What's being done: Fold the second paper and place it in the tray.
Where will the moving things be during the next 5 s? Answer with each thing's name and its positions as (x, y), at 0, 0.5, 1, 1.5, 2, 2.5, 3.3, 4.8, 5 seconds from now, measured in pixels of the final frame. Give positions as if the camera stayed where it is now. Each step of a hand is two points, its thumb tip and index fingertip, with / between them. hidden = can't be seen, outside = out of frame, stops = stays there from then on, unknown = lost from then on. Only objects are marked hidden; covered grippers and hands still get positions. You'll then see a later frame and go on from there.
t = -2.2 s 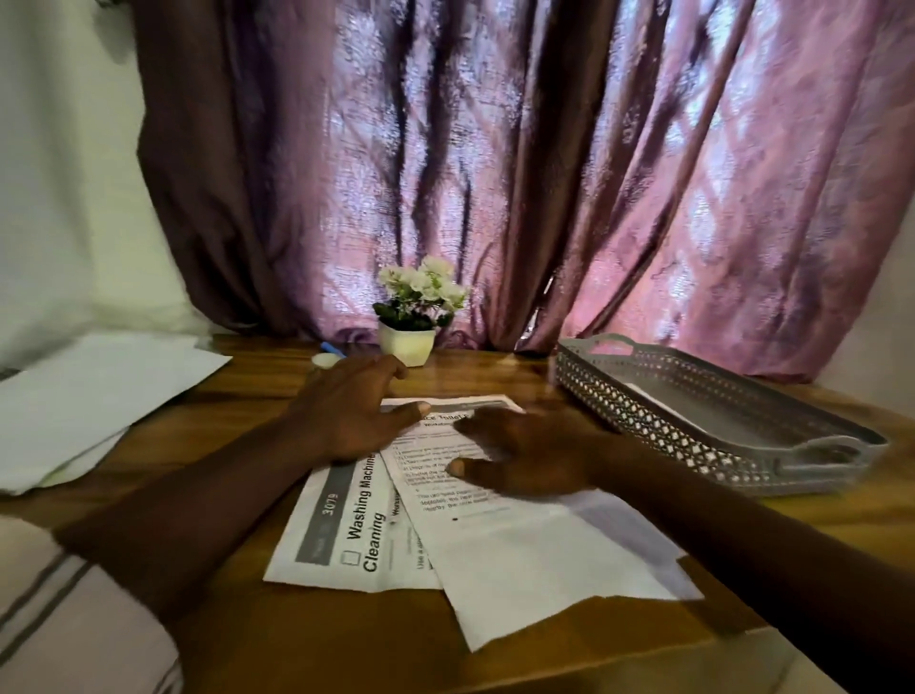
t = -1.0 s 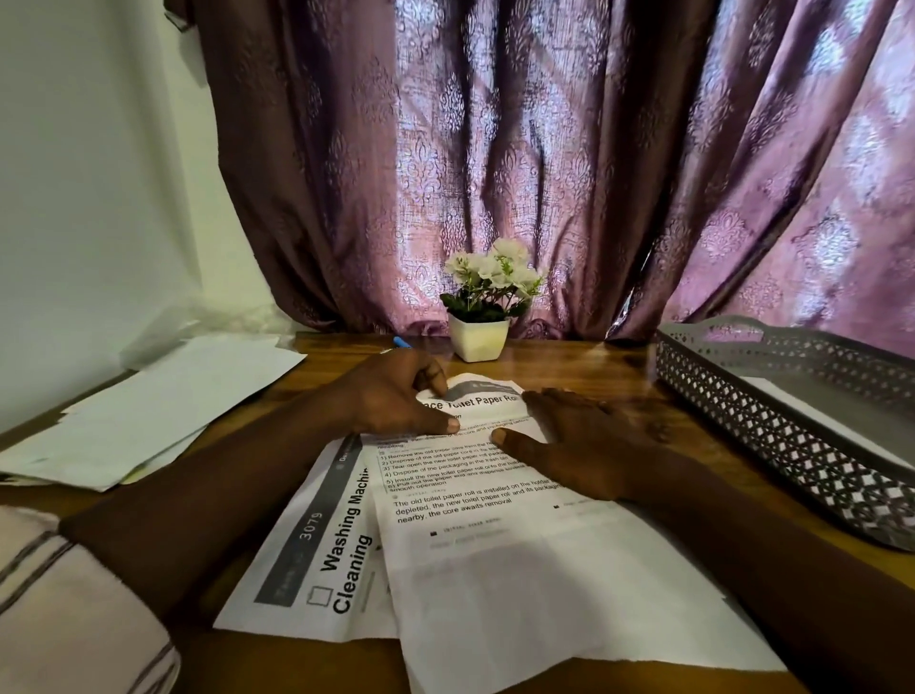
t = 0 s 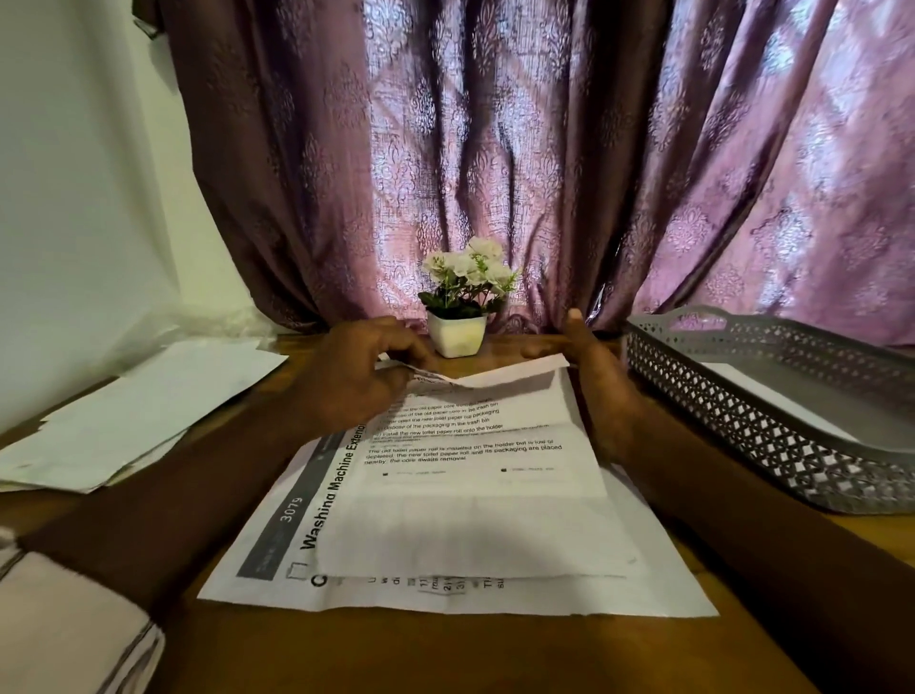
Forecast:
printed sheet titled Replace Toilet Paper Roll: (475, 465) (440, 501) (467, 445) (480, 424) (479, 418) (470, 424) (335, 424) (394, 426) (394, 426)
white envelope with yellow flap strip: (150, 408) (150, 408) (150, 408) (150, 408) (150, 408) (150, 408) (86, 418) (344, 316) (423, 281)
left hand: (408, 374)/(439, 365) (474, 380)/(478, 376) (433, 367)/(441, 351) (464, 414)/(450, 394) (446, 398)/(452, 377) (483, 436)/(482, 395) (291, 352)/(257, 341) (357, 268)/(314, 222) (362, 322)/(332, 270)
right hand: (554, 324)/(526, 348) (492, 384)/(491, 372) (526, 338)/(520, 344) (505, 392)/(512, 335) (524, 343)/(507, 358) (464, 432)/(468, 397) (364, 417)/(368, 413) (384, 353)/(382, 335) (439, 324)/(440, 311)

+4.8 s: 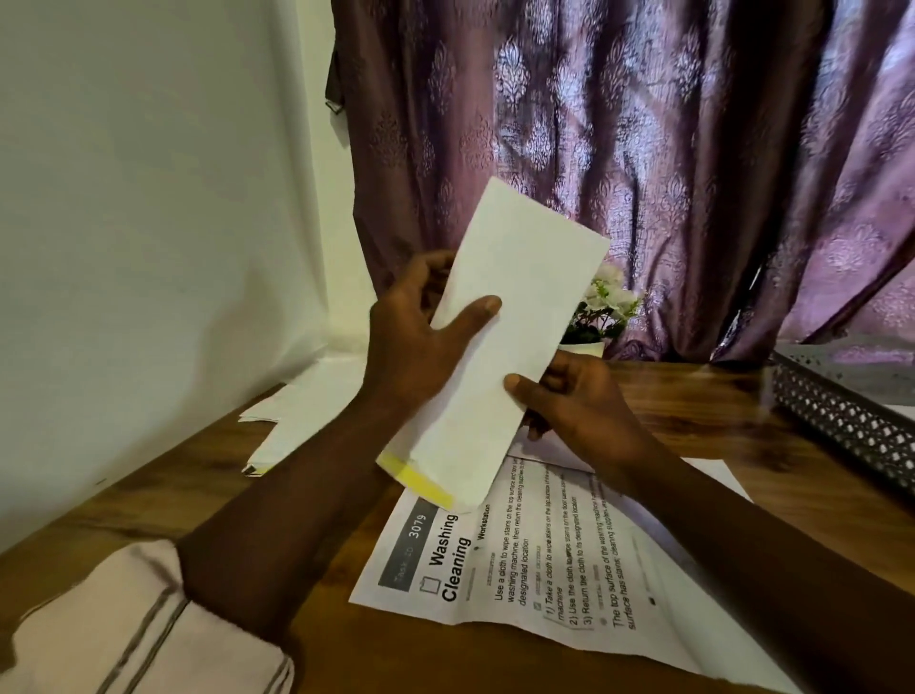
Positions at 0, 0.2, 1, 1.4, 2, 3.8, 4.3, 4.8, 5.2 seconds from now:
printed sheet titled Replace Toilet Paper Roll: (550, 452) (550, 452) (550, 452) (550, 452) (520, 428) (487, 428) (492, 438) (498, 449) (532, 436)
white envelope with yellow flap strip: (493, 343) (561, 312) (703, 477) (717, 474) (713, 465) (695, 452) (673, 441) (695, 450) (725, 443)
left hand: (495, 299)/(458, 259) (491, 347)/(465, 299) (555, 464)/(543, 420) (531, 461)/(529, 417) (551, 454)/(518, 432) (465, 389)/(470, 395) unknown
right hand: (513, 377)/(509, 360) (564, 352)/(564, 338) (539, 489)/(555, 446) (550, 474)/(558, 424) (578, 444)/(569, 439) (584, 439)/(566, 416) (585, 435)/(559, 424) (580, 431)/(573, 407) (617, 440)/(615, 453)

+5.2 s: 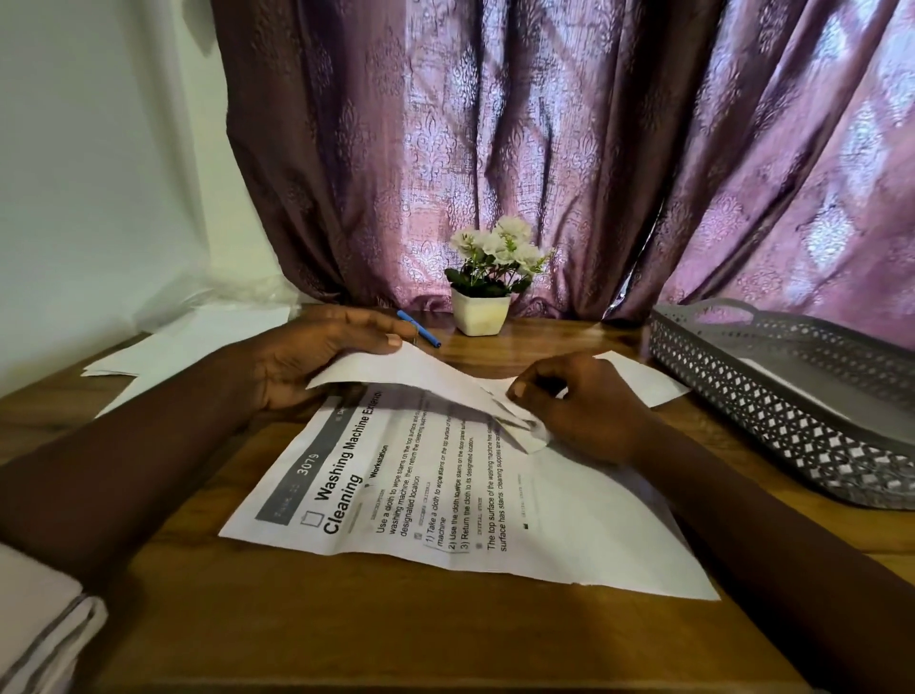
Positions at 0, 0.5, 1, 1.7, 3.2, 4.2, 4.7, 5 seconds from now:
printed sheet titled Replace Toilet Paper Roll: (426, 375) (462, 396) (513, 397) (402, 408) (452, 383) (427, 390) (413, 395) hidden
white envelope with yellow flap strip: (608, 381) (608, 374) (616, 378) (572, 375) (567, 383) (550, 383) (549, 386) (517, 391)
left hand: (395, 353)/(416, 340) (464, 361)/(445, 365) (517, 396)/(505, 384) (431, 393)/(419, 380) (463, 373)/(452, 349) (457, 378)/(442, 353) (446, 381)/(443, 343) (373, 355)/(368, 354)
right hand: (516, 386)/(513, 399) (545, 397)/(511, 389) (536, 385)/(510, 382) (503, 378)/(500, 376) (479, 395)/(482, 365) (461, 406)/(464, 374) (461, 411)/(462, 378) (461, 414)/(458, 385)

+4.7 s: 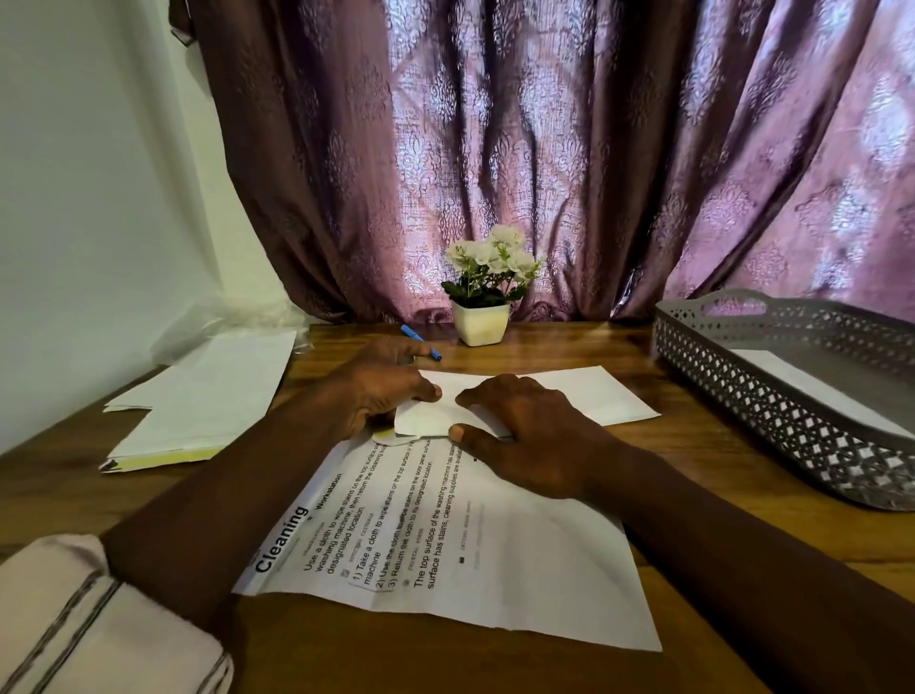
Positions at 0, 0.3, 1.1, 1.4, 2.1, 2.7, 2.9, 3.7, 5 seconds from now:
white envelope with yellow flap strip: (543, 396) (514, 403) (514, 396) (502, 377) (478, 410) (462, 409) stops
left hand: (442, 396)/(440, 358) (370, 375)/(366, 374) (416, 427)/(422, 386) (424, 371)/(421, 349) (475, 394)/(467, 387) (442, 373)/(423, 367) (405, 363)/(391, 333) (423, 378)/(414, 374) (380, 366)/(377, 340)
right hand: (451, 428)/(456, 393) (452, 431)/(453, 400) (452, 433)/(455, 400) (466, 405)/(471, 352) (478, 418)/(491, 378) (472, 416)/(491, 382) (465, 389)/(492, 383) (423, 364)/(417, 332) (463, 320)/(452, 335)

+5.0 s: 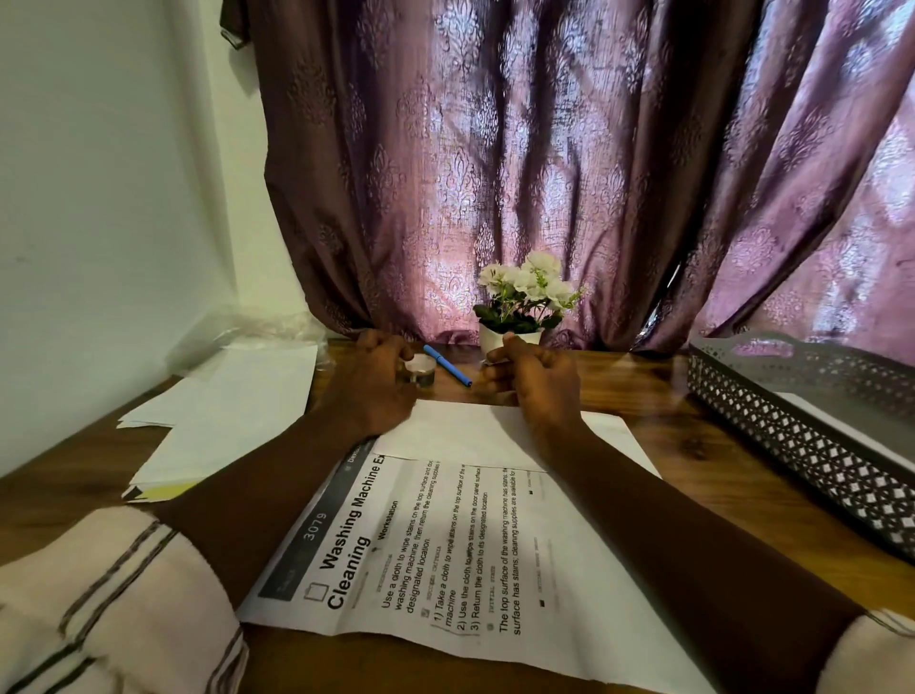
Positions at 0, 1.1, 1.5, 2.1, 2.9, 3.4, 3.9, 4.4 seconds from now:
white envelope with yellow flap strip: (493, 436) (527, 443) stops
postage stamp: hidden (596, 407) (597, 394) (602, 415) (616, 425) stops
left hand: (411, 390)/(408, 363) (518, 433)/(520, 405) (585, 386)/(587, 386) (596, 402)/(602, 404) (610, 417)/(617, 417) (609, 419)/(617, 416) (601, 411)/(600, 409) (618, 421)/(589, 410)
right hand: (503, 348)/(490, 362) (599, 410)/(608, 402) (600, 409)/(595, 401) (626, 415)/(632, 426) (625, 446)/(624, 426) (625, 444)/(617, 430) (632, 442)/(625, 439) (634, 445)/(640, 437)

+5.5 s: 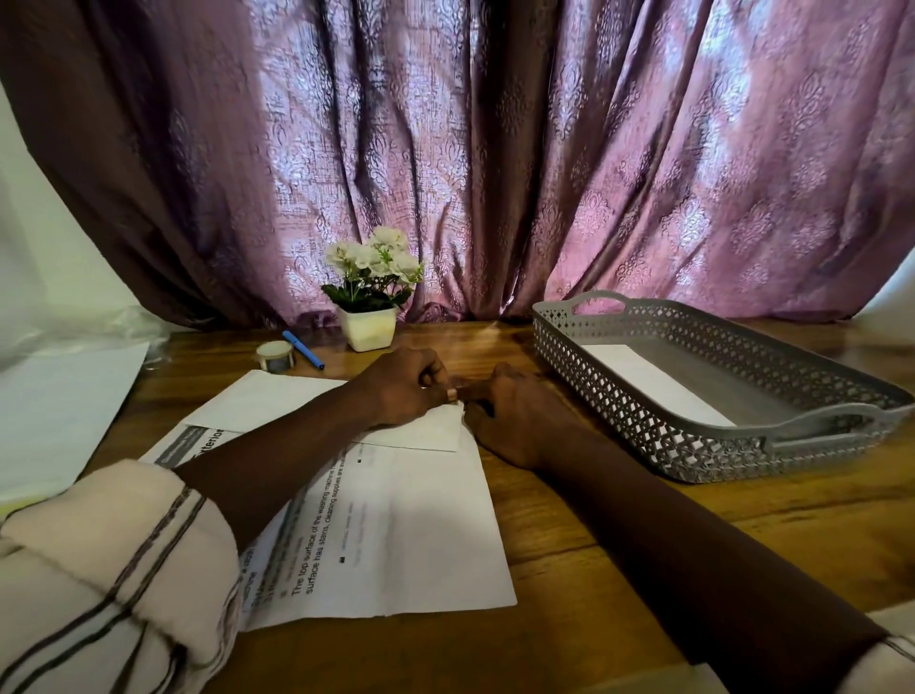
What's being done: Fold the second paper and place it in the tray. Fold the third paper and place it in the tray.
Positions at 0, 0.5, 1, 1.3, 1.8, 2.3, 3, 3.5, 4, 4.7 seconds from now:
printed sheet titled Washing Machine Cleaning: (350, 508) (350, 508) (350, 508) (350, 508) (350, 508) (350, 508) (279, 510) (291, 491) (296, 479) (322, 496)
white envelope with yellow flap strip: (322, 408) (322, 408) (322, 408) (314, 410) (590, 263) (641, 369) stops
left hand: (452, 394)/(443, 390) (404, 416)/(413, 381) (425, 416)/(410, 361) (434, 410)/(423, 339) (476, 482)/(492, 416) (474, 474)/(474, 442) (249, 476)/(202, 444) (310, 415)/(282, 373) (301, 384)/(297, 349) (361, 382)/(358, 370)
right hand: (465, 403)/(455, 394) (455, 387)/(462, 359) (424, 414)/(446, 402) (437, 389)/(443, 375) (697, 310)/(698, 298) (736, 412)/(762, 388) (276, 496)/(286, 449) (265, 457)/(335, 435) (294, 411)/(326, 387) (370, 395)/(369, 354)

